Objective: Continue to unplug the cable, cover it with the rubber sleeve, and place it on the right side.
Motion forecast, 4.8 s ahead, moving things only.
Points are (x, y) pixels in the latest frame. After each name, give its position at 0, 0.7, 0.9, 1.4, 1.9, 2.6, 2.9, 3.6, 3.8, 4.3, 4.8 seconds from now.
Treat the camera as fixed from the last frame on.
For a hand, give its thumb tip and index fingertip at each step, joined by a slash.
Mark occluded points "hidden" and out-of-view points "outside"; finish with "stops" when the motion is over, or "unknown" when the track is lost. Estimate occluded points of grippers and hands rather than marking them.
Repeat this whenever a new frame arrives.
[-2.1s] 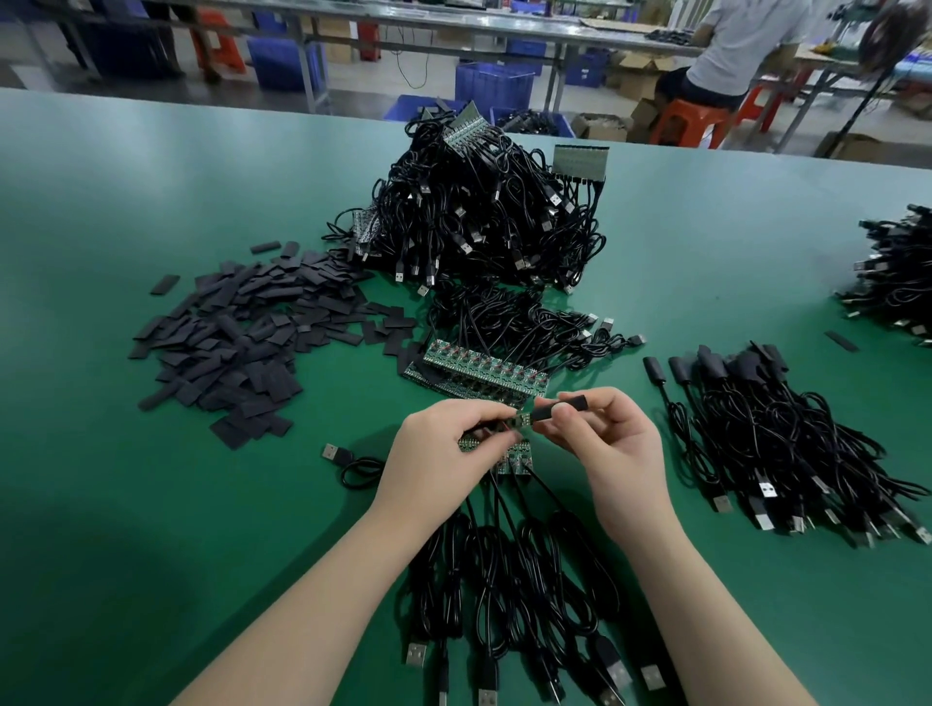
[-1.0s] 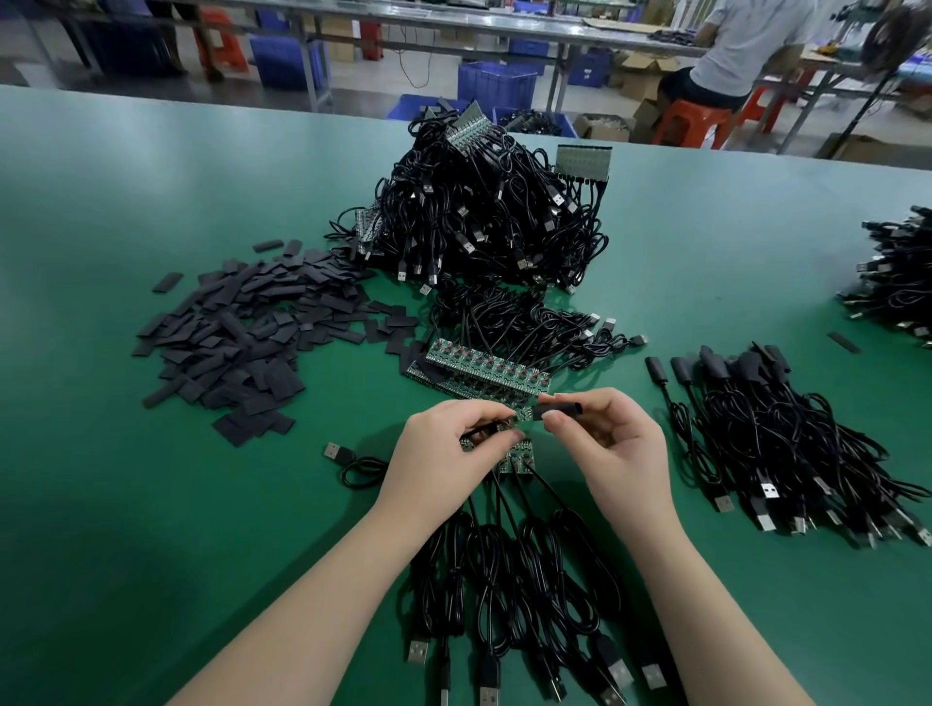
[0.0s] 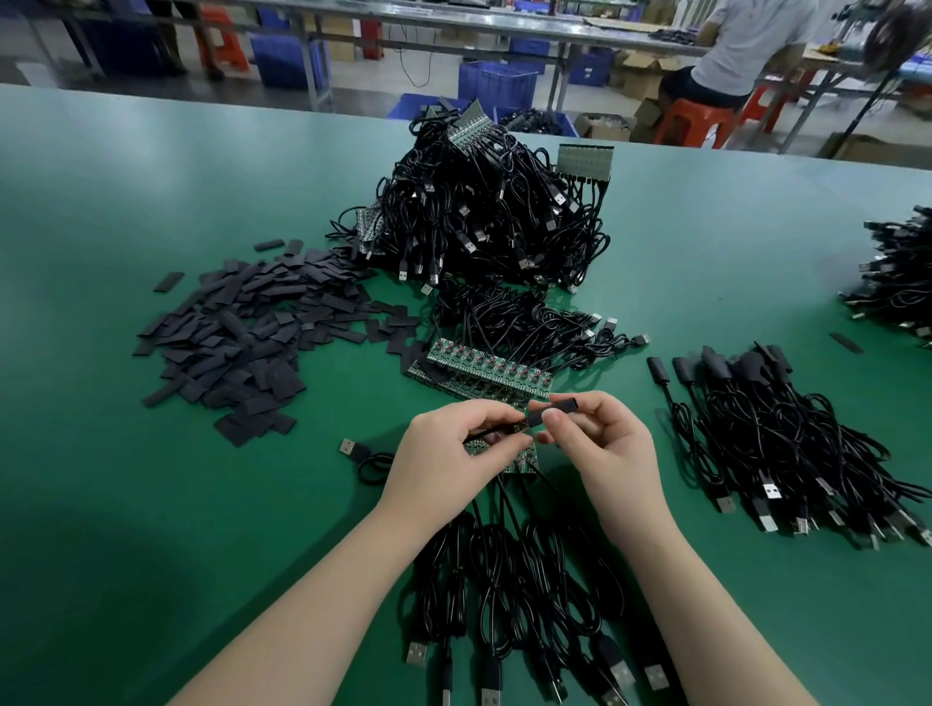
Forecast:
black USB cable: (376, 467) (380, 470) (382, 470) (384, 473) (386, 473) (386, 475) (383, 474) (581, 420) (733, 409) hidden hidden
black rubber sleeve: (552, 410) (550, 415) (555, 412) (552, 414) (552, 413) (543, 405) (545, 410) (722, 355) (758, 289) hidden hidden
green circuit board strip with cables: (513, 459) (513, 459) (513, 459) (513, 459) (513, 459) (513, 459) (513, 459) (513, 459) (513, 459) (513, 459) (497, 437)
left hand: (526, 440)/(528, 418) (519, 428)/(527, 408) (524, 432)/(529, 407) (520, 429)/(528, 404) (518, 431)/(525, 409) (517, 429)/(521, 402) (508, 427)/(526, 391) (504, 400)/(508, 372) (480, 397)/(495, 377) (492, 422)/(500, 404) (509, 442)/(505, 426)
right hand: (543, 416)/(548, 409) (536, 419)/(546, 408) (542, 416)/(551, 407) (536, 420)/(548, 410) (537, 418)/(549, 412) (528, 426)/(549, 366) (518, 428)/(515, 422) (647, 362)/(636, 361) (746, 342)/(729, 347) (539, 423)/(548, 393) (506, 449)/(518, 427)

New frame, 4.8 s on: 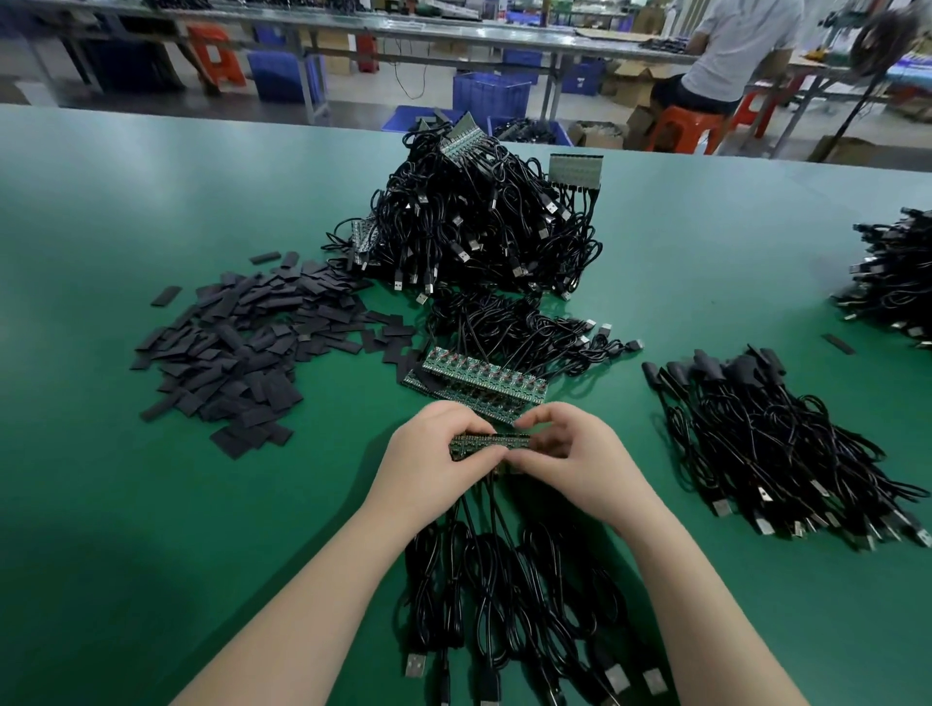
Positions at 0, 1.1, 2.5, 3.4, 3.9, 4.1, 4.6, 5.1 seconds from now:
green circuit board strip with cables: (489, 444) (483, 443) (495, 465) stops
black USB cable: (588, 568) (586, 566) hidden hidden hidden hidden (361, 454) (363, 453)
black rubber sleeve: hidden hidden hidden hidden hidden hidden (539, 348) (522, 407)
small bunch of black rubber sleeves: hidden hidden (247, 418) (321, 388) (329, 397) stops
left hand: (504, 448)/(500, 433) (510, 447)/(513, 413) unknown
right hand: (501, 456)/(514, 433) (527, 429)/(532, 438) (278, 409)/(268, 377) (352, 433)/(340, 417) (362, 426)/(351, 405) (363, 403)/(346, 384) (537, 351)/(538, 337) (518, 407)/(524, 397)

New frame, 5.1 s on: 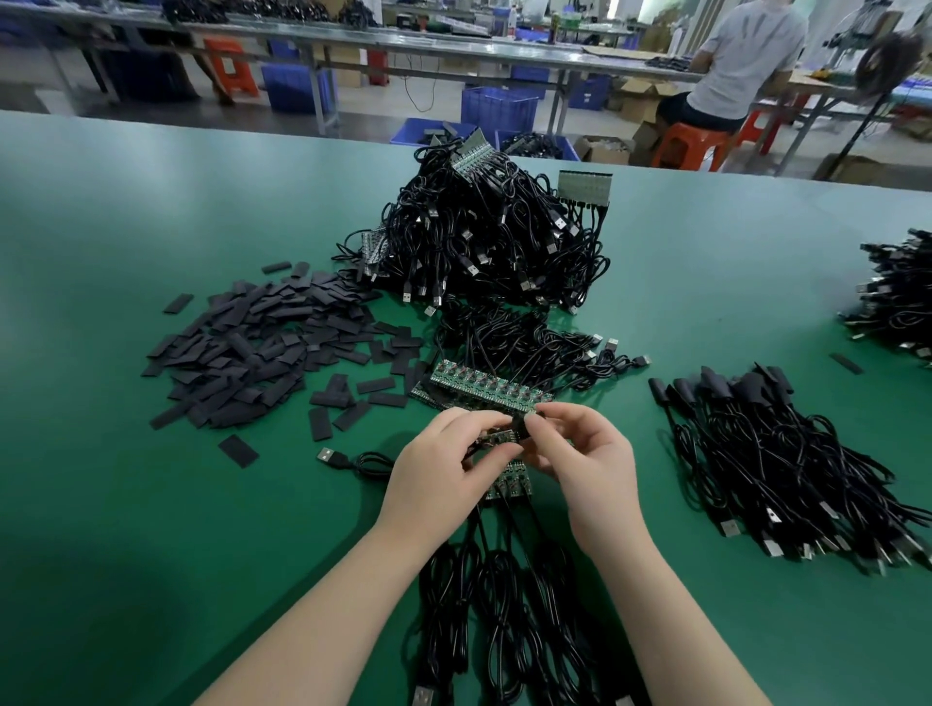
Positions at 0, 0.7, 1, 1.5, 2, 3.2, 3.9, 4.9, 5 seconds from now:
black rubber sleeve: (530, 422) (527, 424) (526, 422) (525, 424) (519, 428) (508, 421) stops
left hand: (517, 442)/(510, 418) (501, 436)/(506, 420) (503, 435)/(507, 410) (507, 439)/(507, 411) (501, 442)/(507, 410) (496, 441)/(502, 394) (497, 444)/(502, 405) (493, 444)/(503, 407) (490, 441)/(498, 403)
right hand: (526, 422)/(532, 413) (510, 433)/(506, 419) (510, 434)/(513, 413) (516, 425)/(513, 437) (509, 432)/(508, 433) (505, 436)/(512, 426) stops

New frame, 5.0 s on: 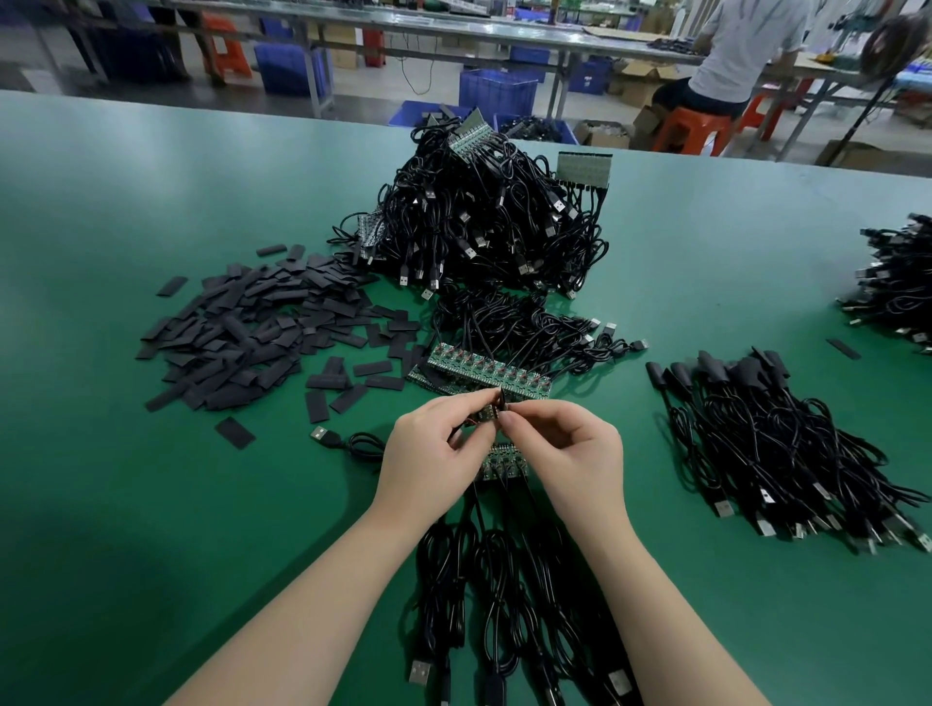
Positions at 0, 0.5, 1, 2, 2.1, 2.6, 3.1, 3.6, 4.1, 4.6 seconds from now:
black rubber sleeve: (502, 400) (501, 403) (503, 408) (523, 404) stops
left hand: (487, 423)/(496, 386) (485, 419)/(494, 387) (485, 425)/(499, 392) (504, 430)/(520, 412) (500, 431)/(518, 414) (488, 417)/(503, 396) (492, 416)/(499, 392) (495, 425)/(503, 396) (500, 420)/(502, 399) (500, 422)/(499, 403)
right hand: (500, 419)/(507, 409) (500, 420)/(506, 411) (499, 424)/(503, 398) (512, 409)/(522, 407) (507, 416)/(525, 403) (515, 412)/(527, 398) (513, 413)/(527, 395) (516, 421)/(527, 404) (523, 411)/(531, 395) (515, 412)/(522, 393)

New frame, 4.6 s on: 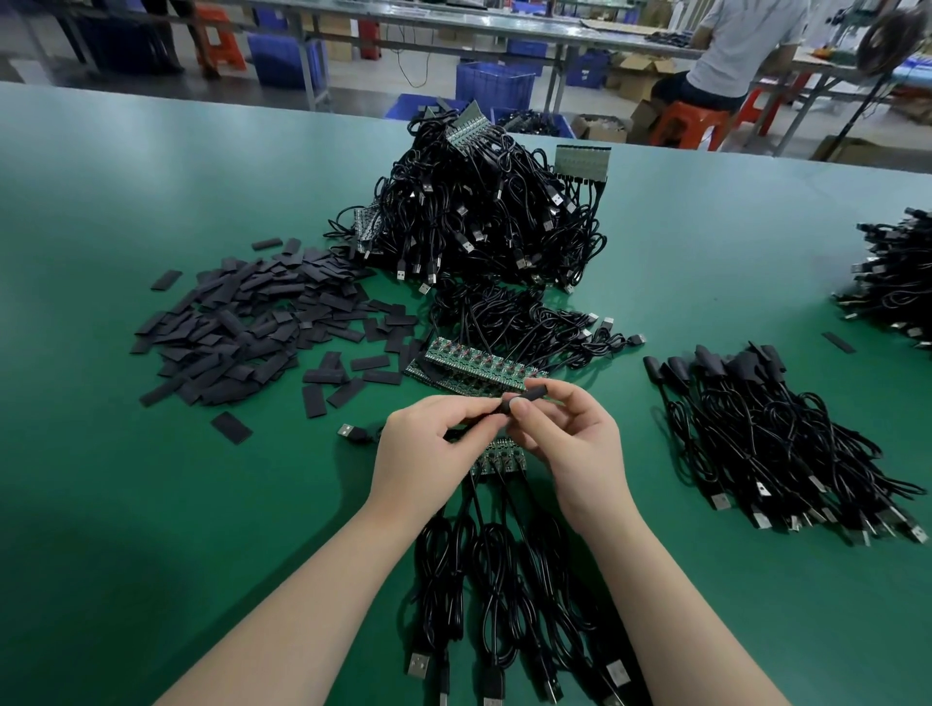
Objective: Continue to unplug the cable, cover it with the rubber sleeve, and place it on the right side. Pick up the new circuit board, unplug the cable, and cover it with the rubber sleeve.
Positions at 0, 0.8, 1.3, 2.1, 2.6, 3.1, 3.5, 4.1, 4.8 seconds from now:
green circuit board strip with cables: (495, 459) (495, 459) (495, 459) (495, 459) (495, 459) (495, 459) (495, 456) (495, 457) (478, 415)
black USB cable: (376, 435) (378, 432) (381, 432) (382, 434) (459, 429) (745, 406) hidden hidden hidden
black rubber sleeve: (526, 396) (524, 394) (515, 400) (523, 392) (545, 387) (713, 317) hidden hidden hidden
left hand: (498, 416)/(497, 397) (494, 415)/(499, 393) (496, 421)/(500, 398) (494, 423)/(501, 395) (504, 415)/(487, 351) (437, 382)/(446, 352) (477, 417)/(494, 392) (488, 417)/(497, 394) (505, 430)/(486, 379)
right hand: (513, 406)/(521, 387) (506, 409)/(523, 368) (518, 397)/(524, 356) (523, 398)/(535, 355) (515, 397)/(506, 399) (732, 332)/(740, 334) (489, 462)/(507, 428) (489, 486)/(513, 440) (508, 419)/(511, 422)

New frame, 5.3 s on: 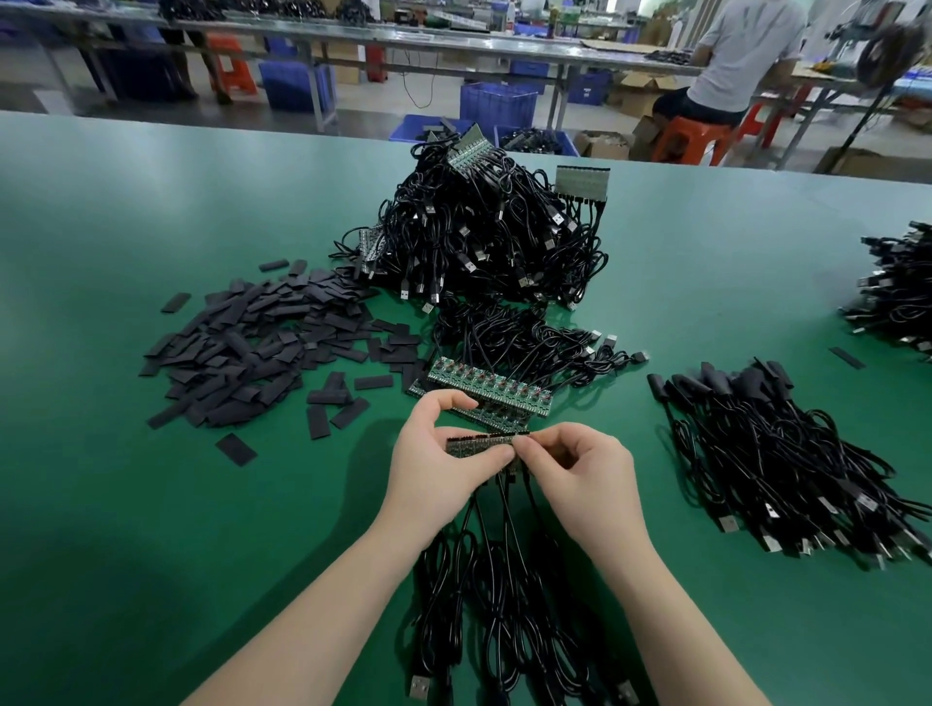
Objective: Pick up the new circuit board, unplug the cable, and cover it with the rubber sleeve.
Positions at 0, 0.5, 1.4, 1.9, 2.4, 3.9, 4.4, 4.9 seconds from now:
green circuit board strip with cables: (482, 444) (486, 463) (490, 477) (493, 487) stops
black USB cable: (550, 579) (600, 501) hidden hidden (361, 470) stops
black rubber sleeve: (328, 396) (328, 396) (328, 396) (380, 358) (443, 311) (513, 428) (515, 438) (543, 419)
left hand: (512, 454)/(478, 409) (526, 463)/(499, 391) unknown
right hand: (517, 439)/(519, 453) (663, 362)/(662, 371) (389, 376)/(386, 359) (354, 402)/(340, 408) (445, 319)/(439, 308) (514, 424)/(520, 404) (500, 447)/(507, 427) (529, 423)/(537, 413)

